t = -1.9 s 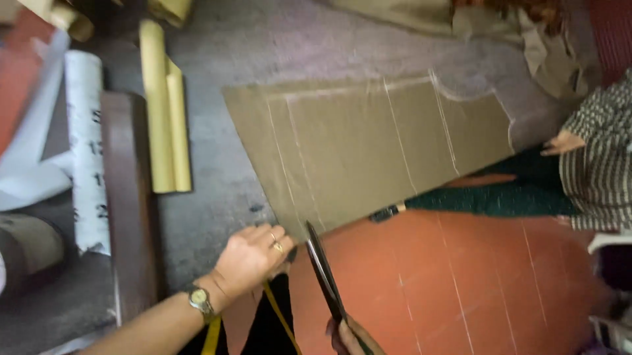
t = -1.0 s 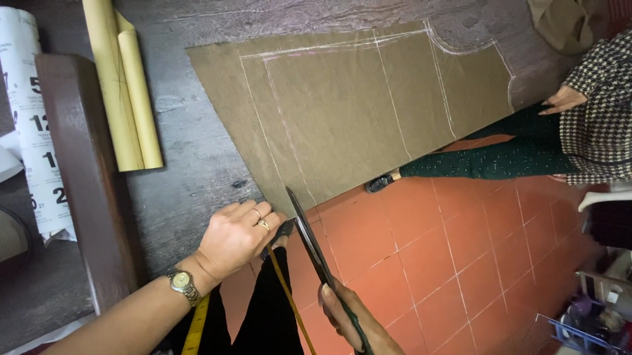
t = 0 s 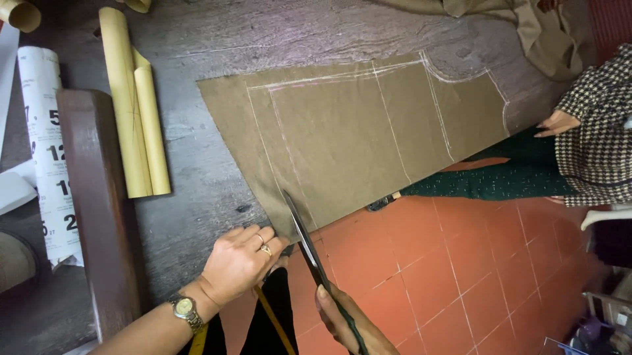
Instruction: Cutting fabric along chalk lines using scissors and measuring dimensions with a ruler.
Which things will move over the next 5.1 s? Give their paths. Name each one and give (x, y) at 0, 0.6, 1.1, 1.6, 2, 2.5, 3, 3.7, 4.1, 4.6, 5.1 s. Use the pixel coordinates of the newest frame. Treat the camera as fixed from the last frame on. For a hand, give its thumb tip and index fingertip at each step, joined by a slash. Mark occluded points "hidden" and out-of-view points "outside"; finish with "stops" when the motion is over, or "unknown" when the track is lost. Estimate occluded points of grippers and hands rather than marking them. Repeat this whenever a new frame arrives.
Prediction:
large tailor's scissors with green handles: (319, 273) (316, 272) (306, 252) (306, 247) (298, 232) (297, 229) (290, 213) (288, 206) (281, 189) (283, 189) (276, 174)
left hand: (290, 253)/(285, 243) (287, 250)/(284, 243) (284, 247)/(283, 244) (281, 242)/(282, 243) (276, 247)/(278, 248) (275, 238)/(275, 237) (228, 115)/(230, 101) (224, 111)/(237, 91) (224, 112)/(235, 96) (222, 109)/(235, 93) (223, 108)/(228, 86)
right hand: (314, 285)/(310, 302) (310, 281)/(309, 301) (304, 264)/(310, 290) (301, 256)/(311, 280) (296, 237)/(302, 268) (295, 235)/(305, 265) (287, 218)/(296, 253) (286, 211)/(288, 247) (276, 195)/(286, 232) (277, 194)/(286, 231) (272, 175)/(276, 217)

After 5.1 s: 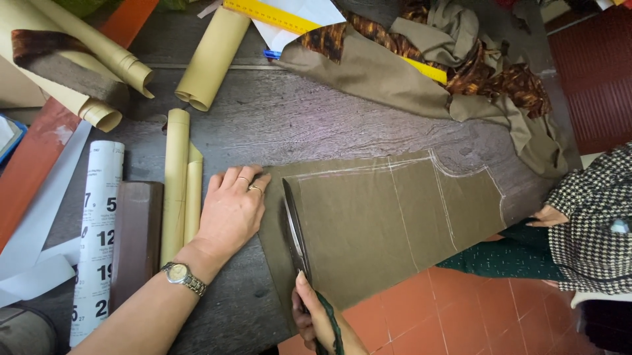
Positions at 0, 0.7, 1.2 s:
right hand: (300, 268)/(298, 309) (296, 262)/(295, 303) (293, 256)/(293, 296)

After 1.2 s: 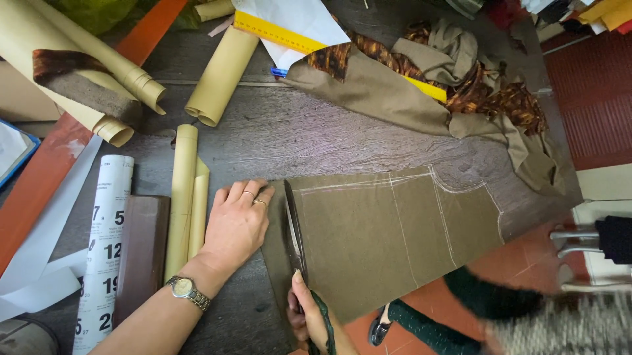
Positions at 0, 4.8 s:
large tailor's scissors with green handles: (301, 267) (546, 173)
olive fabric panel with chalk lines: (373, 242) (445, 224)
left hand: (264, 211)/(271, 189) (465, 251)/(461, 247)
right hand: (295, 267)/(294, 306) (554, 134)/(558, 135)

